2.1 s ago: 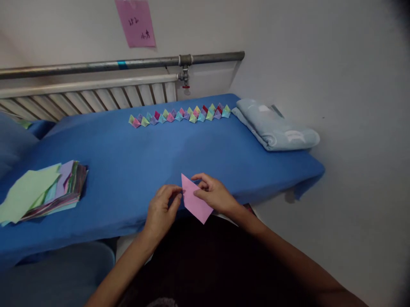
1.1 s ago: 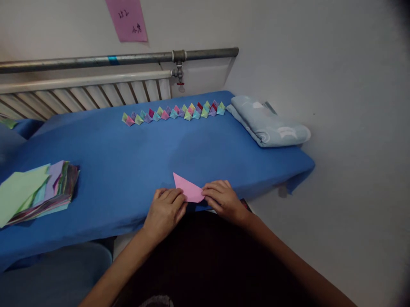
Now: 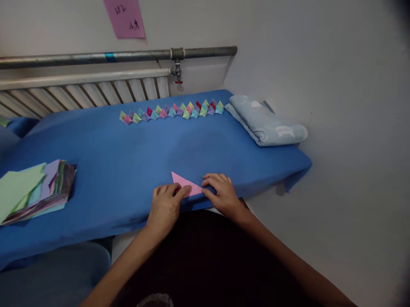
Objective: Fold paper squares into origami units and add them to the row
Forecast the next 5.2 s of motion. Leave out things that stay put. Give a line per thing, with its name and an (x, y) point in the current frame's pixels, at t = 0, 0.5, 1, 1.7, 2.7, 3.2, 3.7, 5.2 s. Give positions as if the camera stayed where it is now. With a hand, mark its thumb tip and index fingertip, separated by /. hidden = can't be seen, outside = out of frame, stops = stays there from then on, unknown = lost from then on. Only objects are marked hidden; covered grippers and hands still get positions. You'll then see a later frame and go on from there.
pink origami paper: (186, 186) (185, 187) (184, 191) (182, 187) (190, 199) (193, 196) (187, 189) (184, 192)
left hand: (179, 194)/(189, 187) (171, 204)/(184, 192) (181, 201)/(182, 200) (180, 192)/(175, 199) (178, 203)/(176, 212) (182, 191)/(184, 190) (185, 189)/(184, 182) (176, 187)/(180, 180)
right hand: (204, 188)/(201, 187) (200, 197)/(196, 189) (200, 196)/(194, 196) (199, 200)/(193, 197) (192, 190)/(186, 176) (188, 186)/(192, 189) (188, 183)/(183, 184) (189, 183)/(180, 183)

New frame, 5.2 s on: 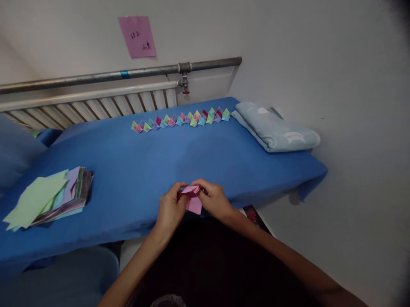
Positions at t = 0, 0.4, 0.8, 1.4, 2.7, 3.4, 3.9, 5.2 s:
left hand: (184, 194)/(189, 186) (185, 196)/(186, 181) (190, 200)/(185, 178) (183, 187)/(180, 193) (186, 191)/(183, 203) (187, 193)/(181, 200) (179, 200)/(189, 194) (179, 192)/(179, 194)
right hand: (198, 190)/(189, 189) (199, 189)/(190, 186) (203, 188)/(196, 189) (202, 185)/(195, 179) (191, 194)/(199, 201) (196, 190)/(195, 188) (195, 191)/(192, 194) (198, 188)/(198, 191)

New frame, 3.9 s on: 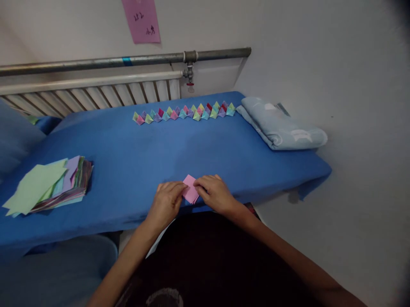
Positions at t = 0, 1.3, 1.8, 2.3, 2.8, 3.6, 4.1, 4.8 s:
left hand: (180, 193)/(190, 188) (180, 186)/(180, 188) (180, 185)/(178, 188) (180, 187)/(190, 186) (183, 199)/(188, 185) (185, 193)/(187, 189) (185, 192)/(185, 188) (181, 190)/(182, 188)
right hand: (197, 185)/(193, 189) (200, 183)/(199, 186) (198, 181)/(201, 185) (200, 181)/(196, 182) (196, 191)/(191, 187) (191, 187)/(189, 191) stops

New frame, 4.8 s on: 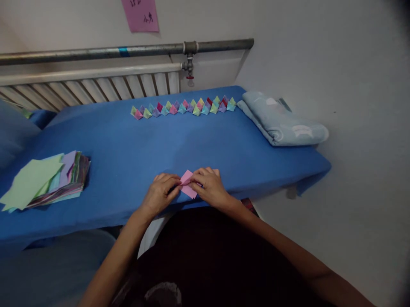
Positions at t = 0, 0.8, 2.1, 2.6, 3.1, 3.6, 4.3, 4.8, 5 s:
pink origami paper: (188, 184) (188, 184) (188, 184) (188, 184) (188, 185) (189, 176) (194, 168) (191, 179) (190, 183)
left hand: (181, 186)/(182, 184) (180, 187)/(181, 185) (183, 178)/(178, 183) (181, 180)/(174, 180) (187, 175)/(190, 173) (184, 174)/(183, 169) (192, 175)/(184, 174) (187, 170)/(182, 177) (186, 170)/(183, 176)
right hand: (191, 182)/(187, 183) (190, 183)/(186, 184) (189, 179)/(191, 183) (190, 180)/(192, 184) (190, 180)/(192, 182) (209, 167)/(209, 166) (193, 171)/(192, 173) (193, 181)/(193, 185) (194, 185)/(193, 187)

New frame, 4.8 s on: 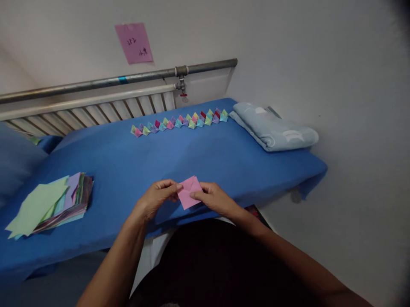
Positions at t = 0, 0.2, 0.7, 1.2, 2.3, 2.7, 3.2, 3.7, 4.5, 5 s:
pink origami paper: (190, 192) (189, 196) (189, 198) (189, 198) (189, 200) (189, 201) (189, 200) (191, 196) (191, 192) (187, 177)
left hand: (184, 184)/(181, 191) (184, 184)/(181, 189) (185, 187)/(182, 189) (188, 190)/(182, 188) (188, 192)/(185, 194) (188, 192)/(184, 195) (188, 192)/(184, 193) (185, 188)/(184, 190) (185, 191)/(179, 196) (178, 175)/(180, 179)
right hand: (192, 194)/(191, 198) (192, 198)/(192, 200) (192, 200)/(192, 202) (191, 197)/(191, 201) (190, 199)/(191, 203) (190, 199)/(193, 203) (188, 197)/(195, 200) (191, 193)/(191, 197) (191, 189)/(197, 193) (189, 175)/(189, 177)

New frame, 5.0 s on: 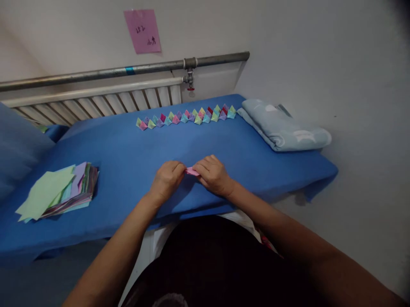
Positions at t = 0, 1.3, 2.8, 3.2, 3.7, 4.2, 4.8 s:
pink origami paper: (192, 172) (192, 191) (192, 188) (191, 187) (190, 187) (192, 185) (194, 188)
left hand: (183, 169)/(185, 174) (185, 198)/(189, 196) (185, 188)/(182, 193) (185, 188)/(182, 193) (182, 190)/(175, 194) (198, 201)/(200, 188) (188, 191)/(195, 185)
right hand: (194, 171)/(194, 172) (203, 195)/(199, 195) (202, 186)/(205, 191) (200, 194)/(189, 191) (202, 194)/(190, 191) (200, 196)/(192, 191) (202, 199)/(195, 191)

